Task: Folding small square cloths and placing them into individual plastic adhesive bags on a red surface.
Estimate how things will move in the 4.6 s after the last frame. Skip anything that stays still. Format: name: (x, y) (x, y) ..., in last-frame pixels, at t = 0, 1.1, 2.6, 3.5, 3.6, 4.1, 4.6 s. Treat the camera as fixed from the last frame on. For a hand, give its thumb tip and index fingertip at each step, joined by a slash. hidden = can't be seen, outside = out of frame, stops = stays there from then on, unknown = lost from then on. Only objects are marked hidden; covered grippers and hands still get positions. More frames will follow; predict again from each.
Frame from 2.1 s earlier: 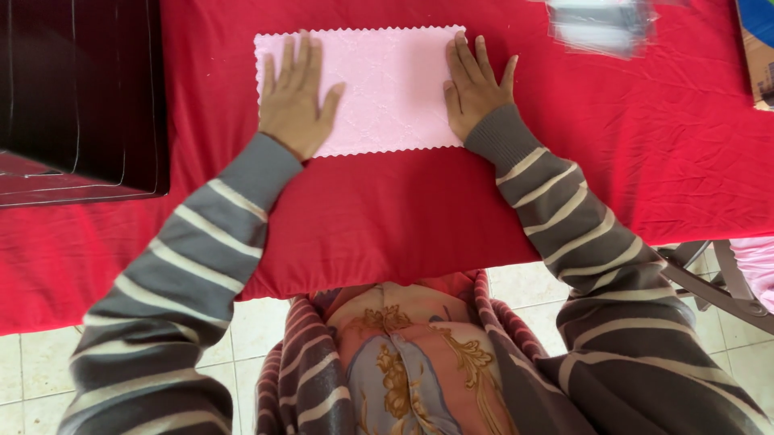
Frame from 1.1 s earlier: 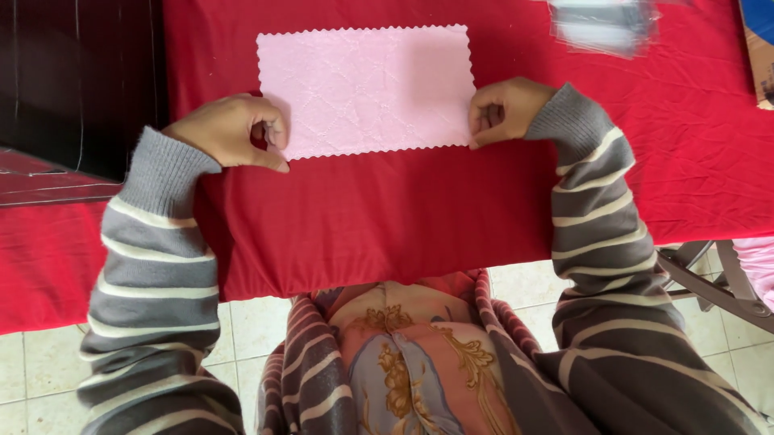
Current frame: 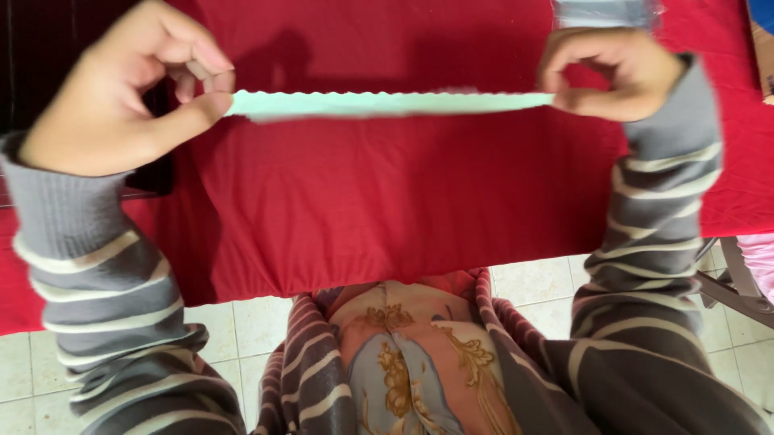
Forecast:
pink and mint green scalloped cloth: (389, 104) (374, 102) (370, 94) stops
left hand: (228, 98)/(223, 71) (256, 38)/outside (350, 65)/(342, 24) (488, 99)/(460, 42) (481, 101)/(452, 45) (368, 95)/(332, 46) (311, 88)/(276, 45)
right hand: (554, 97)/(550, 96) (467, 37)/(468, 34) (449, 69)/(451, 29) (440, 74)/(451, 26) (445, 68)/(453, 25) (452, 68)/(453, 27) (452, 68)/(453, 27)

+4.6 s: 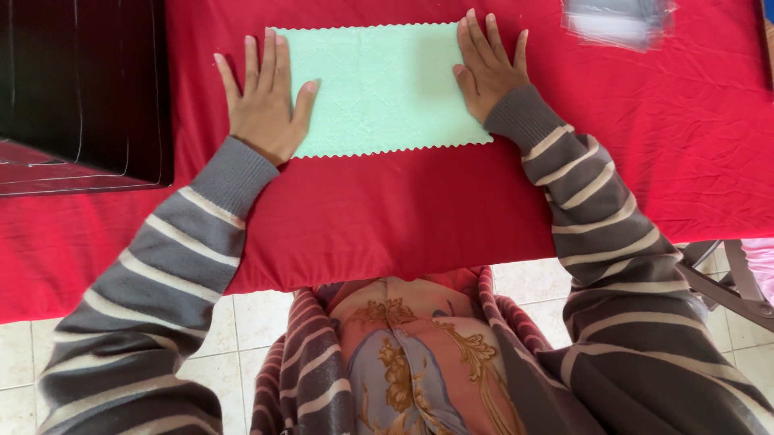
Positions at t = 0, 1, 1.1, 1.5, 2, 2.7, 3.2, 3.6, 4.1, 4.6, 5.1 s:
pink and mint green scalloped cloth: (376, 89) (376, 89) (376, 89) (376, 89) (377, 90) (400, 89) (405, 90) stops
left hand: (316, 81)/(281, 36) (267, 28)/(264, 15) (268, 27)/(258, 17) (272, 36)/(262, 34) (273, 15)/(277, 4) outside/(355, 3) (368, 20)/(366, 5) (367, 25)/(369, 7) (365, 35)/(373, 8) (375, 58)/(363, 6) (378, 62)/(364, 6)
right hand: (460, 64)/(461, 21) (414, 66)/(399, 31) (367, 90)/(339, 81) (286, 138)/(270, 142) (290, 147)/(255, 153) (378, 112)/(374, 136) (387, 115)/(387, 137) (386, 123)/(387, 144) (339, 180)/(326, 119) (342, 205)/(323, 144) (341, 211)/(322, 145)

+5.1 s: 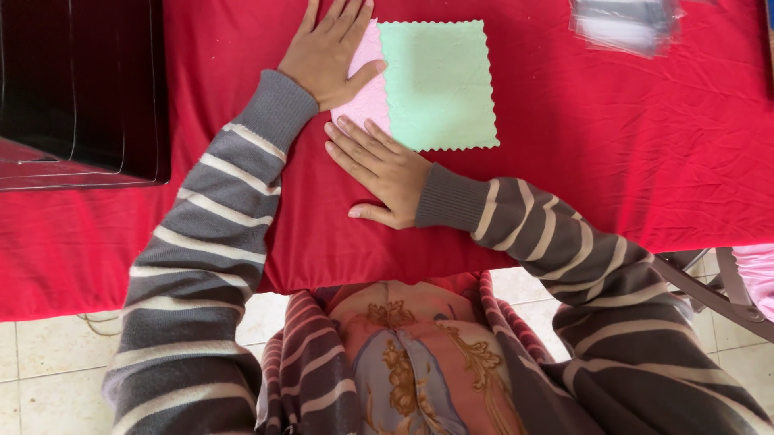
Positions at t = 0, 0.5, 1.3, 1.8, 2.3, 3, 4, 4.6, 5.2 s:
pink and mint green scalloped cloth: (410, 87) (410, 86) (412, 88) (413, 86) (413, 86) (413, 86) (410, 87) (376, 83) (376, 86)
left hand: (384, 61)/(370, 2) (361, 26)/(369, 22) (373, 22)/(355, 23) (394, 50)/(387, 2) (382, 27)/outside (407, 47)/outside (389, 93)/(358, 41) (336, 15)/(345, 39) (339, 30)/(336, 18)
right hand: (343, 213)/(325, 145) (391, 143)/(391, 143) (379, 153)/(376, 140) (349, 214)/(325, 155) (398, 120)/(382, 90) (505, 54)/(526, 72) (487, 128)/(499, 125) (396, 120)/(392, 115) (361, 139)/(361, 141)

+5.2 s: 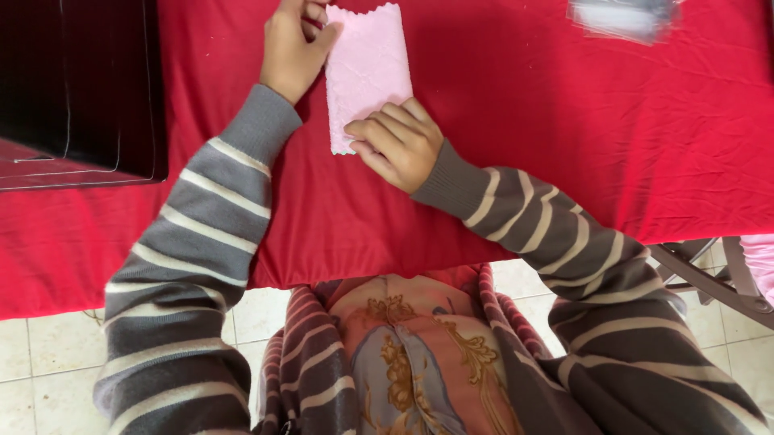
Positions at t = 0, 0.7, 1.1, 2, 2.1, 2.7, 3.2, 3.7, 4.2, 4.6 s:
left hand: (333, 24)/(329, 12) (351, 26)/outside (369, 61)/(353, 13) (372, 75)/(354, 25) (375, 83)/(355, 33) (365, 71)/(352, 29) (371, 73)/(349, 15) (376, 88)/(357, 35) (391, 103)/(377, 41) (367, 162)/(364, 129)
right hand: (355, 133)/(355, 135) (383, 58)/(370, 19) (372, 78)/(376, 25) (374, 101)/(370, 48) (371, 108)/(371, 54) (386, 74)/(376, 32) (384, 71)/(381, 21) (374, 111)/(372, 55) (384, 110)/(375, 56) (428, 56)/(410, 28)

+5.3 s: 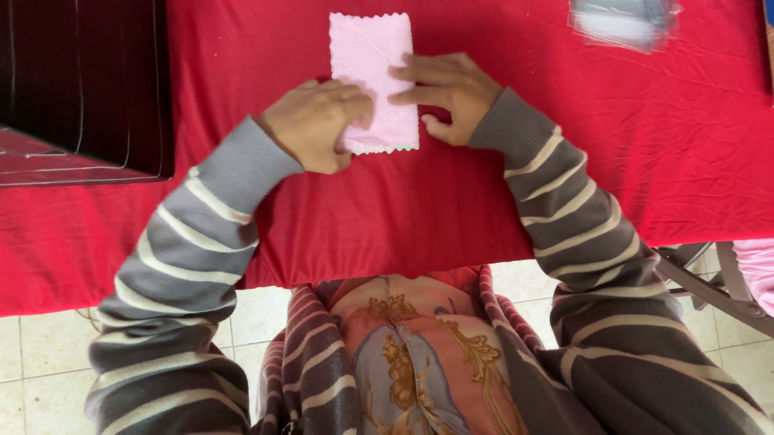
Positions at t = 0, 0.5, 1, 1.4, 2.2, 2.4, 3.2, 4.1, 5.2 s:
pink and mint green scalloped cloth: (375, 83) (372, 81) (372, 79) (372, 80) (382, 106) (383, 104) (381, 99) stops
left hand: (344, 154)/(362, 129) (331, 141)/(350, 137) (331, 120)/(345, 114) (331, 128)/(345, 110) (363, 134)/(349, 123) (361, 108)/(367, 90) (357, 79)/(347, 74) (355, 67)/(341, 66) (382, 75)/(376, 46)
right hand: (426, 115)/(395, 100) (412, 123)/(390, 119) (404, 153)/(375, 92) (394, 125)/(370, 109) (404, 119)/(391, 117) (407, 92)/(400, 94) (402, 70)/(411, 78) (408, 68)/(423, 66) (364, 130)/(367, 68)

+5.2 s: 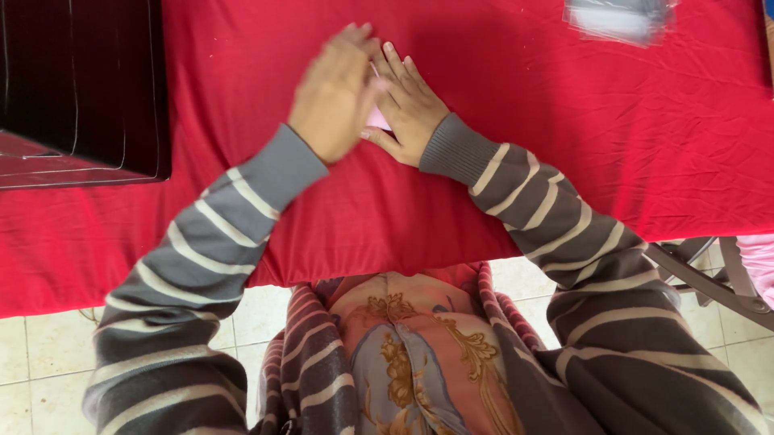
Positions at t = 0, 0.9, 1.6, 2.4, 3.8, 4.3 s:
pink and mint green scalloped cloth: (377, 97) (377, 97) (377, 97) (376, 94) (395, 104) (389, 81)
left hand: (378, 73)/(371, 43) (399, 97)/(366, 41) (375, 81)/(364, 47) (353, 79)/(348, 54) (378, 94)/(395, 76) (359, 55)/(361, 46)
right hand: (361, 128)/(364, 65) (370, 126)/(386, 49) (398, 87)/(407, 38) (400, 80)/(411, 65) (413, 68)/(403, 48) (418, 49)/(423, 60)

